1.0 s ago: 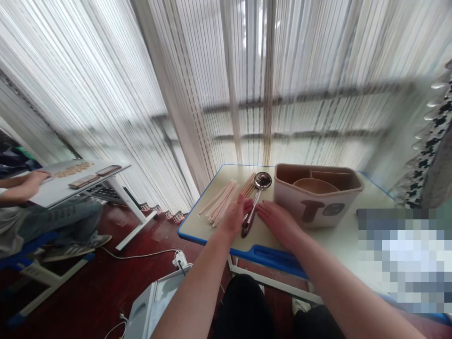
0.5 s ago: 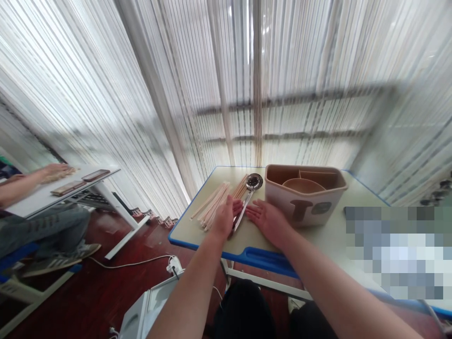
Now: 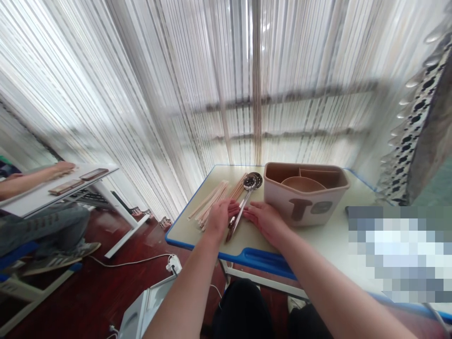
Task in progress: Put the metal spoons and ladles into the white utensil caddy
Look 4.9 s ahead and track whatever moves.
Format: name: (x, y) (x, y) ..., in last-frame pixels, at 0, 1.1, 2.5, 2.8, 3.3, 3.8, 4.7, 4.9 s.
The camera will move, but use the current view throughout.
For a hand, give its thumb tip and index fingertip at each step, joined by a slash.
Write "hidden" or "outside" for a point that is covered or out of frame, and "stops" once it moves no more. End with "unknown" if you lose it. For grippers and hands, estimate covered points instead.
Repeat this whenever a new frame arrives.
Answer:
slotted metal ladle: (244, 202) (244, 210) (245, 208) (245, 211) (245, 211) (245, 213) (246, 206) (246, 205)
left hand: (231, 198)/(236, 201) (232, 207)/(236, 206) (245, 217)/(240, 225) (245, 220)/(243, 222) (244, 224)/(238, 224) (239, 214)/(234, 219) (233, 202)/(236, 206) (235, 206)/(237, 212)
right hand: (247, 208)/(248, 202) (244, 209)/(242, 208) (245, 205)/(245, 208) (243, 207)/(246, 210) (243, 207)/(244, 210) (243, 209)/(243, 209) (243, 201)/(242, 205) (244, 200)/(242, 202)

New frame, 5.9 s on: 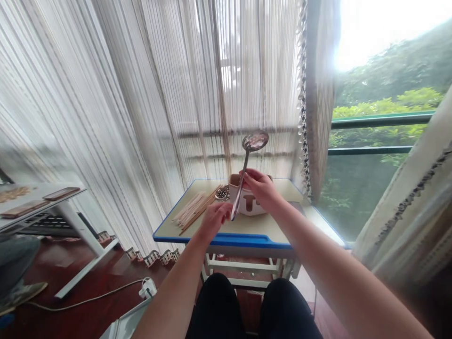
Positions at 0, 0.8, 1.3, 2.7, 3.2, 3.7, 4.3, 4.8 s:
slotted metal ladle: (244, 171) (275, 149) (288, 156) (273, 172) (271, 173) (274, 178) stops
left hand: (228, 205)/(237, 209) (261, 176)/(261, 181) (270, 174)/(268, 179) (262, 177)/(263, 179) (259, 174)/(256, 177) (260, 174)/(259, 178) (235, 179)/(232, 172) (213, 218)/(209, 209)
right hand: (242, 173)/(239, 173) (271, 153)/(267, 148) (286, 158)/(285, 152) (278, 167)/(272, 168) (272, 172)/(269, 172) (273, 180)/(271, 175) (282, 185)/(283, 182) (248, 210)/(249, 214)

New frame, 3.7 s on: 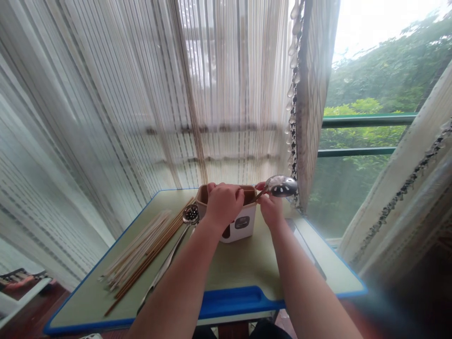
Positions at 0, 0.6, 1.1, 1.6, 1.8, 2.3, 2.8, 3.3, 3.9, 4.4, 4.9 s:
slotted metal ladle: (171, 254) (171, 254) (171, 254) (172, 249) (170, 246) (161, 240) (153, 234) (150, 231) (177, 248) (175, 229) (194, 214)
left hand: (243, 189)/(241, 193) (205, 202)/(201, 189) (171, 267)/(166, 248) (167, 264)/(167, 260) (164, 263)/(163, 260) (159, 262)/(161, 259) (154, 259)/(153, 260) (150, 266)/(150, 266) (164, 273)/(167, 265) (169, 263)/(174, 248) (179, 257)/(182, 245)
right hand: (261, 195)/(257, 188) (274, 204)/(275, 200) (228, 248)/(229, 254) (228, 248)/(228, 261) (229, 250)/(228, 261) (227, 254)/(227, 251) (220, 260)/(221, 255) (217, 259)/(218, 260) (175, 235)/(177, 240) (170, 224)/(170, 218) (188, 220)/(187, 207)

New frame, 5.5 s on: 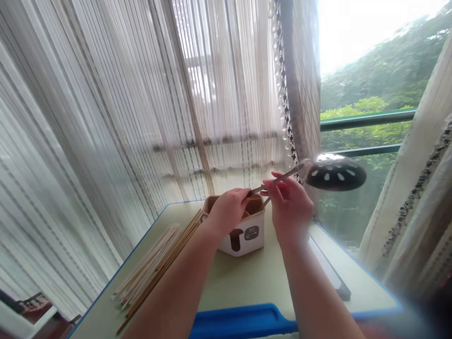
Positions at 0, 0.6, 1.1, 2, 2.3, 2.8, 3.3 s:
slotted metal ladle: (281, 178) (282, 182) (269, 184) (265, 185) (265, 184) (272, 189) (269, 197)
left hand: (249, 197)/(256, 196) (260, 200)/(254, 206) (257, 206)/(260, 207) (256, 207)/(257, 207) (257, 207)/(256, 209) (258, 208)/(258, 210) (260, 209)/(265, 210)
right hand: (269, 181)/(272, 172) (272, 186)/(275, 176) (261, 187)/(261, 180) (261, 187)/(260, 183) (260, 189)/(263, 180) (300, 189)/(318, 179) (300, 187)/(295, 179)

